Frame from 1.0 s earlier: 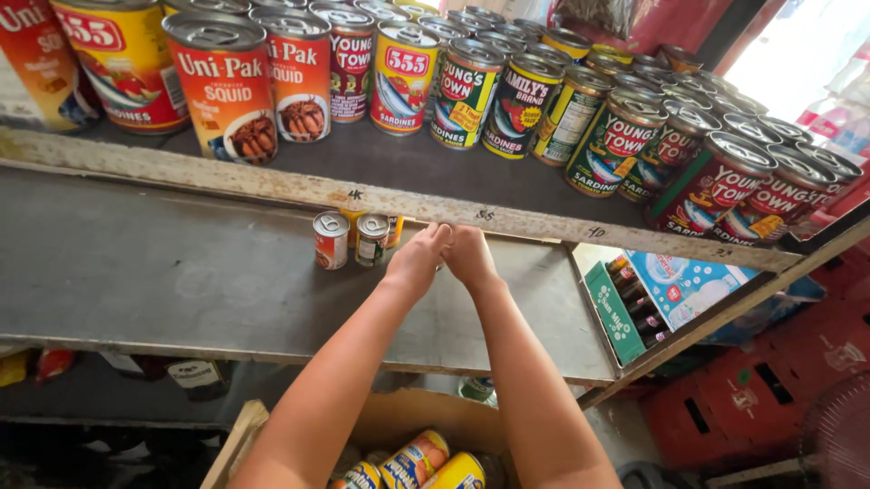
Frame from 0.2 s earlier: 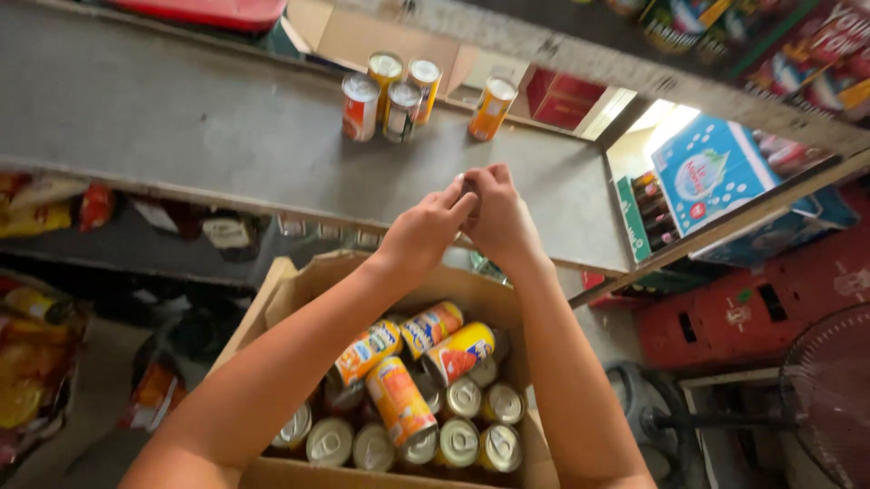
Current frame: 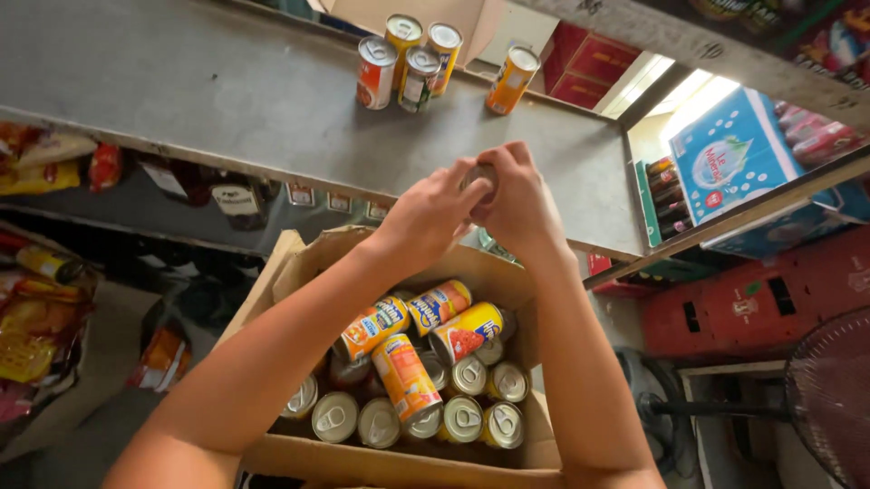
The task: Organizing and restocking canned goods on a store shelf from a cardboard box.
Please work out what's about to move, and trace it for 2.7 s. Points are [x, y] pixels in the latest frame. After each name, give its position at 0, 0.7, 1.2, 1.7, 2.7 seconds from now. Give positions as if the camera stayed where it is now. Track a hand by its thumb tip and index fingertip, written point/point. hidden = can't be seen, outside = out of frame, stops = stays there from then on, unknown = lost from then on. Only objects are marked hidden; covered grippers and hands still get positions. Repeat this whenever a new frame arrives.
orange-yellow drink can with blue lettering: [478, 187] [375, 309] [385, 279] stops
slim orange drink can: [513, 80] [513, 80] [513, 80] [513, 107] [523, 112]
left hand: [469, 227]/[488, 184] [390, 321]/[409, 288] [458, 210]/[474, 190] [496, 116]/[504, 101] [498, 137]/[517, 117]
right hand: [471, 203]/[480, 160] [456, 253]/[455, 229] [496, 176]/[507, 152] [518, 125]/[529, 82] [509, 118]/[525, 94]

